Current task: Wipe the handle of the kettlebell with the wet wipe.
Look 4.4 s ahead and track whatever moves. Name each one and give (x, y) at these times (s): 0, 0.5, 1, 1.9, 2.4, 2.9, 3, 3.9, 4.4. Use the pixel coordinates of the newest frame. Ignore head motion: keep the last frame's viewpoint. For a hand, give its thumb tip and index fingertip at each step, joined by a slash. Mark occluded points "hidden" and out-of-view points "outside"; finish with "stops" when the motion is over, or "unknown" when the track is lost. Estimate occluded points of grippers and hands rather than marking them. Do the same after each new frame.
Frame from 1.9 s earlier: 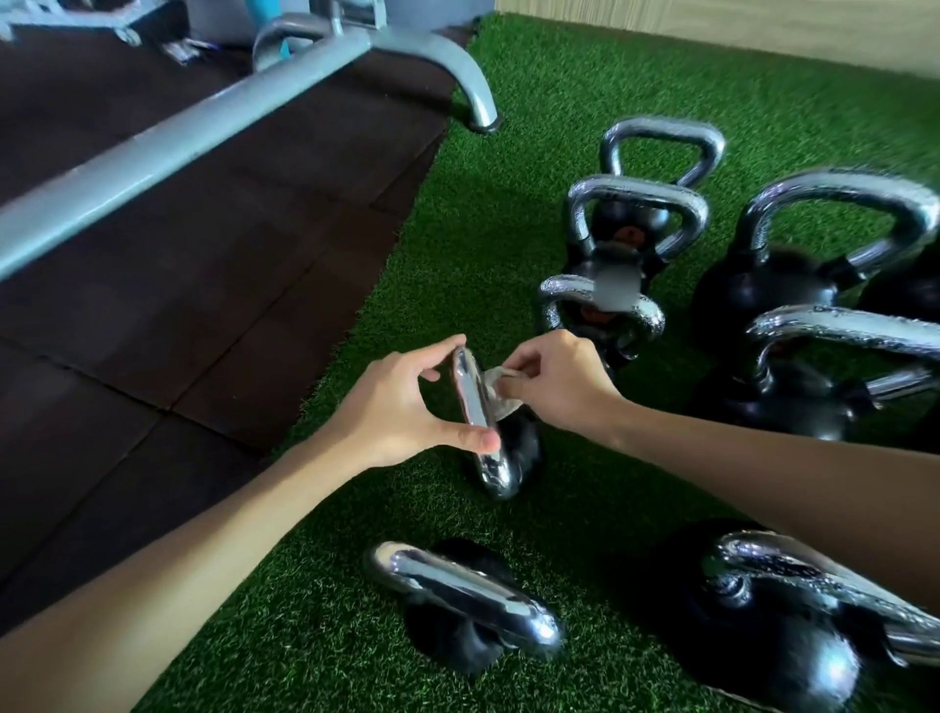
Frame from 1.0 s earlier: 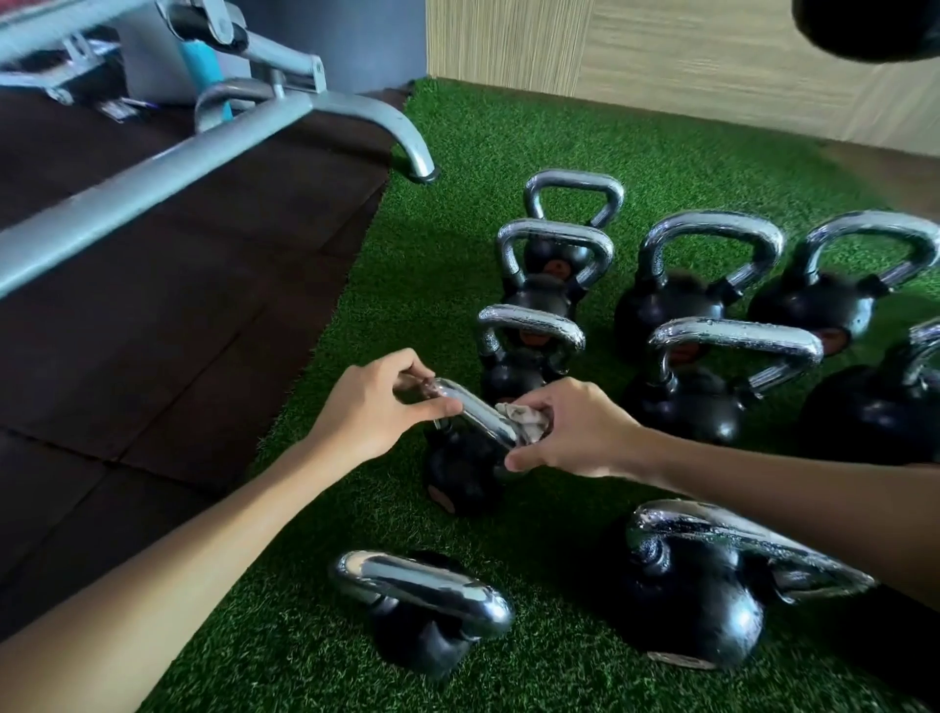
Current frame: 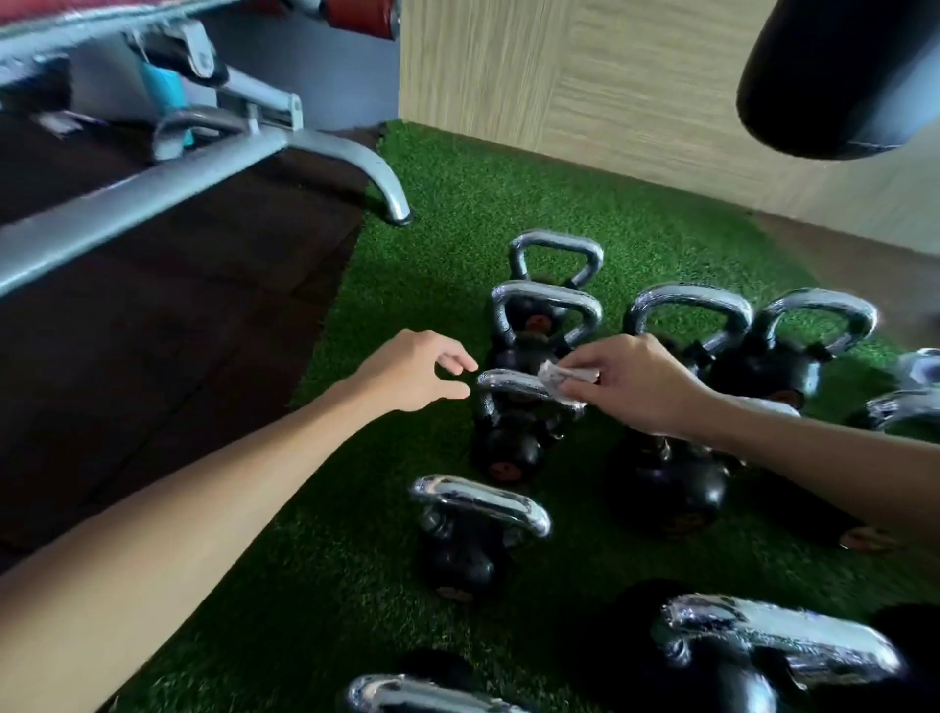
white wet wipe: (561, 375) (558, 362) (531, 383) (536, 377) (553, 376) (545, 403) (549, 393) (532, 330) (507, 359)
black kettlebell with chrome handle: (517, 425) (530, 422) (550, 419) (530, 409) (524, 409) (505, 408) (507, 406) (528, 410) (528, 410)
left hand: (472, 389)/(477, 368) (515, 392)/(510, 373) (527, 385)/(522, 370) (511, 382)/(512, 367) (486, 380)/(486, 364) (455, 379)/(459, 364) (460, 377)/(464, 362) (523, 336)/(526, 304) (511, 357)/(507, 360)
right hand: (554, 381)/(550, 378) (553, 367)/(552, 357) (538, 375)/(523, 369) (547, 376)/(535, 368) (562, 385)/(558, 374) (541, 408)/(543, 400) (548, 395)/(548, 390) (524, 329)/(525, 338) (528, 349)/(543, 343)

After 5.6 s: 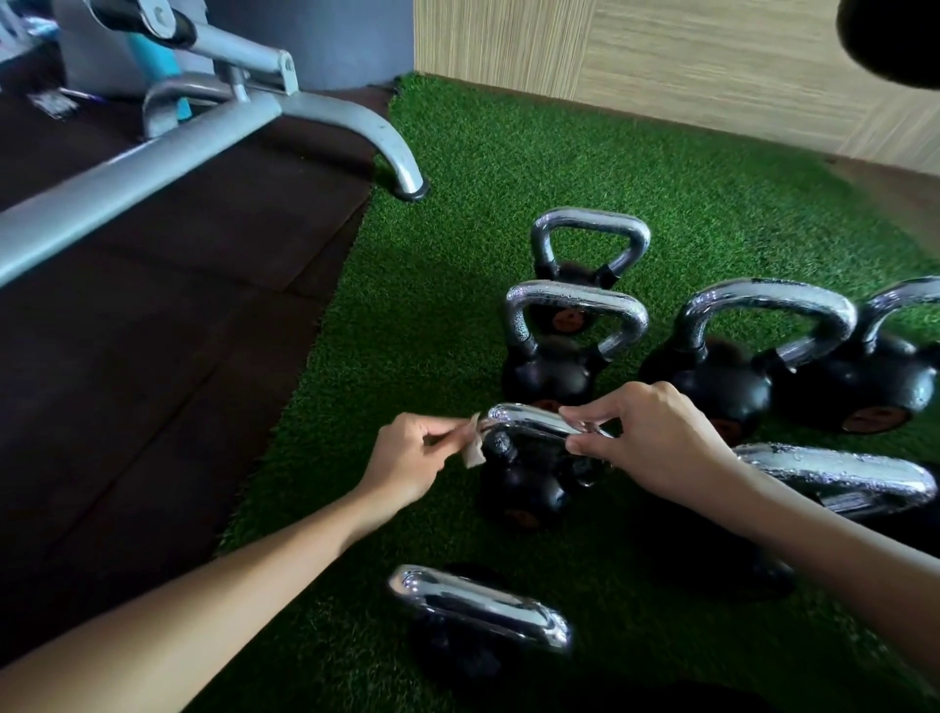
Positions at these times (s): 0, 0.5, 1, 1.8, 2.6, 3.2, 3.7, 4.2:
white wet wipe: (473, 441) (502, 419) (502, 417) (513, 403) (555, 502) (541, 396) (589, 357) (578, 395)
left hand: (473, 431)/(479, 423) (501, 408)/(501, 408) (505, 421)/(503, 412) (521, 395)/(513, 397) (560, 493)/(554, 490) (539, 401)/(529, 399) (549, 423)/(501, 344) (584, 467)/(519, 375)
right hand: (565, 441)/(560, 404) (537, 448)/(552, 408) (536, 447)/(549, 407) (555, 461)/(550, 415) (571, 472)/(553, 415) (543, 423)/(536, 377) (588, 370)/(590, 355) (581, 403)/(581, 398)

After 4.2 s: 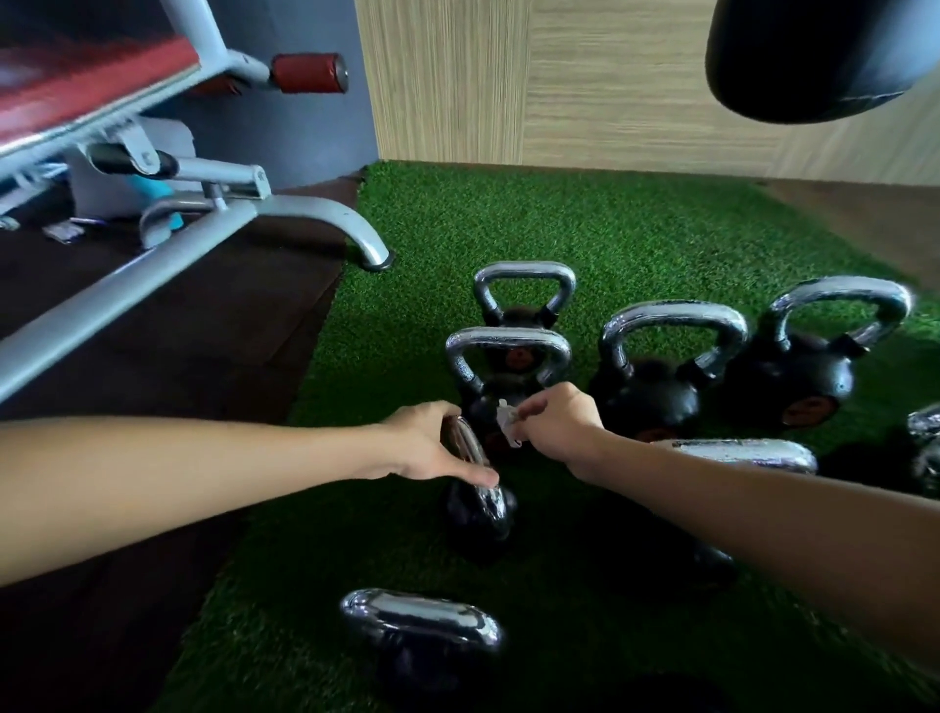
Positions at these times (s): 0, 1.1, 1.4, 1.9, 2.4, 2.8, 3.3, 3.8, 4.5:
white wet wipe: (508, 422) (440, 424) (437, 452) (427, 479) (441, 514) (433, 518) (426, 492) (425, 459) (503, 481)
black kettlebell with chrome handle: (479, 490) (460, 488) (452, 493) (442, 498) (437, 496) (434, 502) (439, 502) (442, 503) (477, 490)
left hand: (506, 482)/(459, 411) (449, 488)/(437, 411) (434, 489)/(419, 412) (419, 490)/(412, 417) (413, 499)/(410, 417) (409, 510)/(407, 421) (407, 501)/(405, 420) (413, 504)/(408, 424) (471, 446)/(476, 410)
right hand: (511, 428)/(511, 424) (443, 428)/(437, 420) (438, 456)/(436, 444) (437, 498)/(428, 484) (444, 514)/(446, 525) (428, 523)/(422, 526) (417, 493)/(416, 486) (428, 456)/(424, 456) (489, 470)/(489, 471)

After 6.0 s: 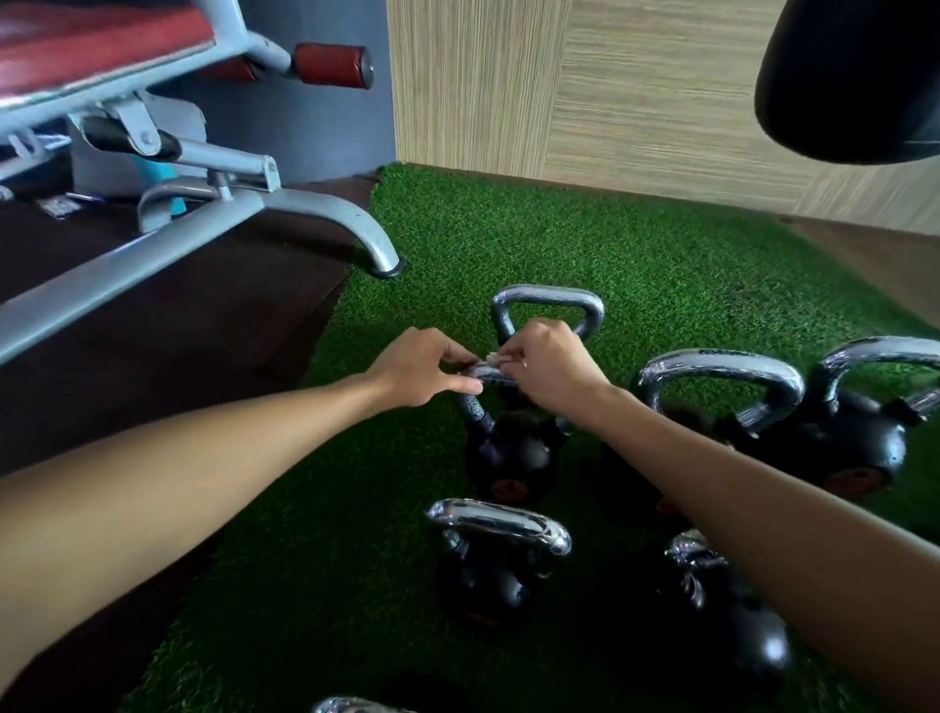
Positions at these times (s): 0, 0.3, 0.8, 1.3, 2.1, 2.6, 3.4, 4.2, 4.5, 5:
white wet wipe: (498, 359) (523, 371) (541, 383) (565, 383) (565, 429) (542, 349) (480, 359) (457, 411) (460, 380) (490, 377)
left hand: (483, 387)/(480, 363) (481, 387)/(481, 363) (475, 404)/(475, 372) (460, 415)/(460, 376) (448, 422)/(446, 384) (498, 391)/(499, 349) (480, 365)/(481, 366) (457, 420)/(454, 414) (450, 388)/(454, 376) (476, 378)/(488, 380)
right hand: (502, 362)/(496, 357) (536, 380)/(539, 379) (558, 391)/(561, 392) (566, 396)/(563, 379) (560, 439)/(569, 437) (545, 364)/(546, 350) (558, 386)/(554, 367) (561, 382)/(554, 363) (550, 399)/(565, 396) (544, 407)/(581, 428)

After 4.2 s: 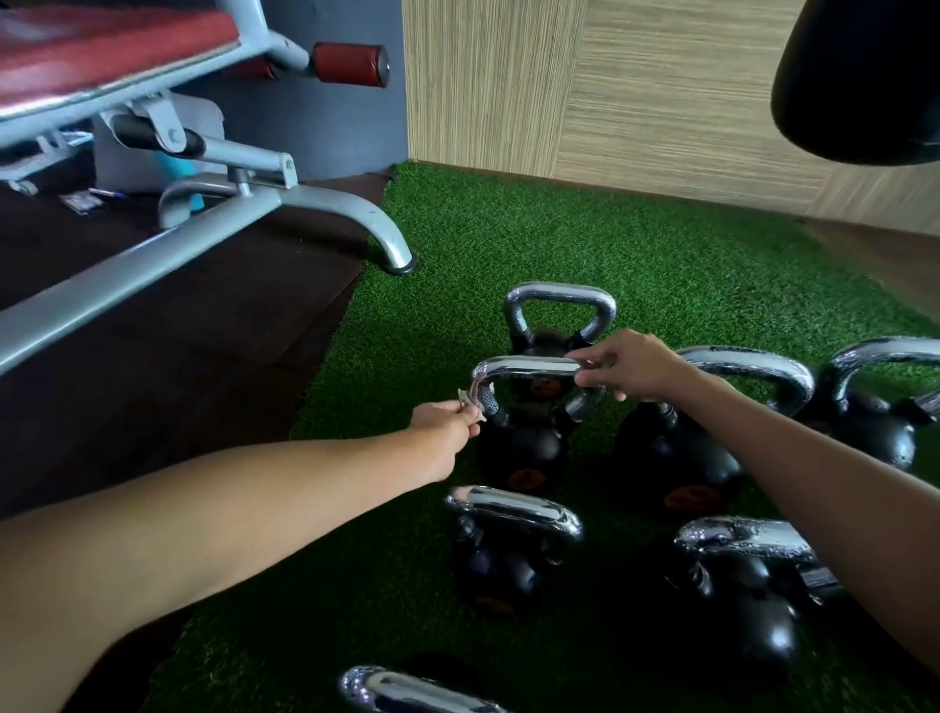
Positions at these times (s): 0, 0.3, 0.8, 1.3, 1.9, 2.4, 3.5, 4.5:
white wet wipe: (472, 404) (475, 374) (505, 371) (509, 350) (570, 406) (572, 440) (630, 379) (510, 364)
black kettlebell with chrome handle: (529, 423) (530, 421) (531, 419) (530, 419) (544, 408) (546, 410) (544, 422) (504, 420)
left hand: (471, 412)/(468, 407) (465, 381)/(469, 370) (491, 372)/(503, 374) (517, 352)/(514, 355) (581, 421)/(566, 411) (583, 453)/(564, 448) (611, 411)/(511, 323) (500, 421)/(474, 339)
right hand: (574, 377)/(568, 358) (563, 392)/(578, 390) (557, 400)/(594, 420) (562, 402)/(599, 418) (576, 401)/(574, 421) (578, 399)/(571, 409) (627, 369)/(628, 369) (506, 352)/(513, 358)

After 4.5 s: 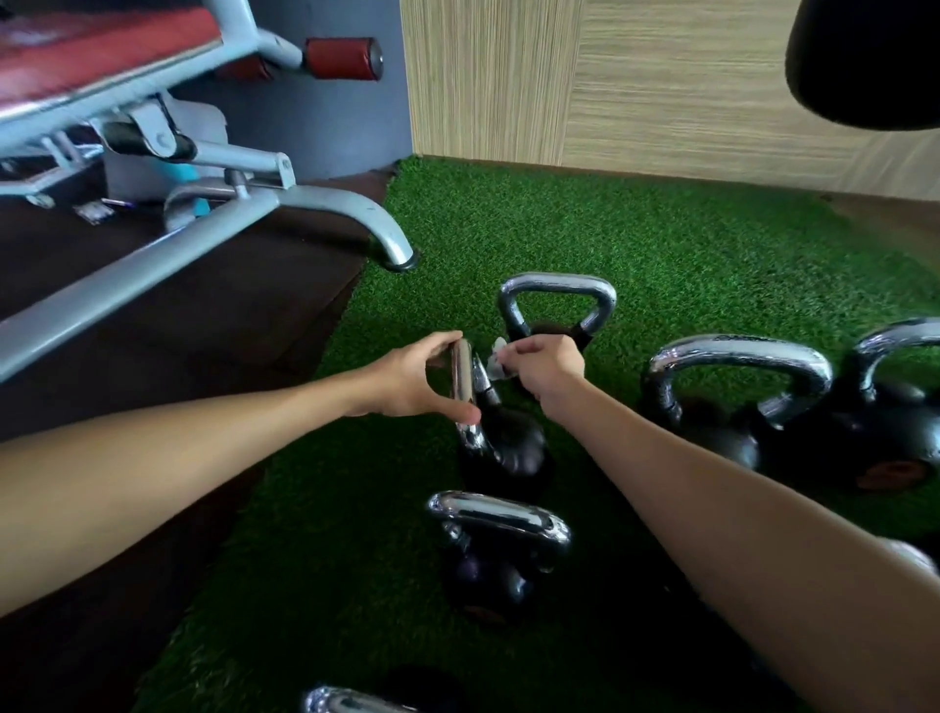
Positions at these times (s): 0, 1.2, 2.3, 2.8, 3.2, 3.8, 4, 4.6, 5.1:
white wet wipe: (499, 360) (474, 350) (473, 443) (469, 425) (486, 363) (489, 376) (489, 360) (561, 372) (556, 402)
black kettlebell with chrome handle: (492, 419) (484, 421) (487, 422) (487, 424) (493, 424) (489, 424) (490, 423) (524, 433) (530, 434)
left hand: (482, 422)/(461, 335) (448, 420)/(462, 334) (455, 424)/(470, 332) (453, 428)/(468, 332) (460, 432)/(473, 331) (458, 429)/(474, 333) (463, 429)/(475, 332) (558, 441)/(543, 331) (532, 392)/(561, 339)
right hand: (495, 347)/(502, 354) (470, 363)/(469, 353) (479, 446)/(467, 439) (464, 433)/(458, 426) (484, 371)/(488, 366) (491, 375)/(490, 372) (493, 363)/(490, 361) (560, 375)/(566, 365) (548, 408)/(546, 424)

